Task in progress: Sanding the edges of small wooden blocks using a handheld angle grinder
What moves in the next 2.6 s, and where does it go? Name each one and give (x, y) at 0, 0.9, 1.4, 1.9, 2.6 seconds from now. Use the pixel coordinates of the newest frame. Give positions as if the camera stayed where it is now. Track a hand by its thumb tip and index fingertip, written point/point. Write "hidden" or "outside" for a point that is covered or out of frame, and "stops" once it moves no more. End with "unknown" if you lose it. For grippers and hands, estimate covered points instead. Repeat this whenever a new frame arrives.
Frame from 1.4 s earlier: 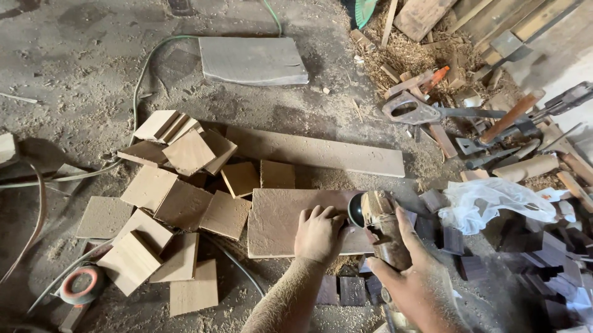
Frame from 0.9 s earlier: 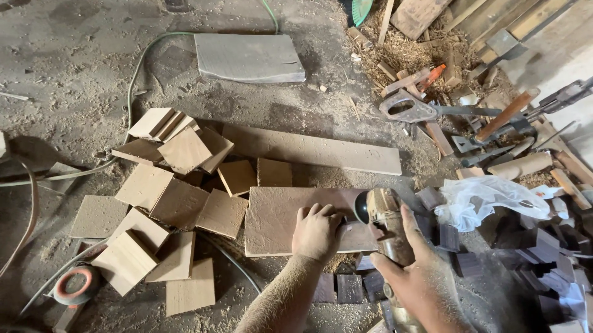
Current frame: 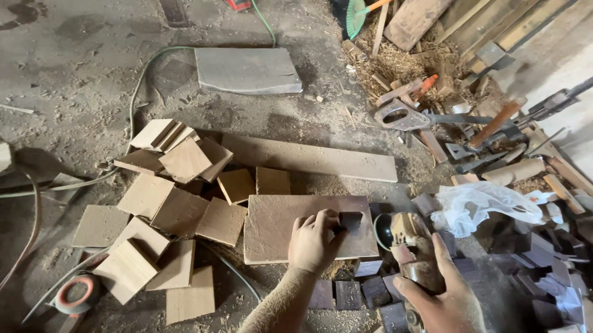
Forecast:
handheld angle grinder: (416, 259) (384, 238) (376, 236) (362, 234) (377, 240)
left hand: (347, 229)/(336, 218) (342, 232)/(339, 224) (341, 232)/(339, 225) (338, 234)/(335, 230) (341, 235)/(337, 230)
right hand: (399, 288)/(435, 243) (368, 255)/(405, 206) (361, 253)/(390, 206) (349, 251)/(376, 201) (363, 257)/(392, 209)

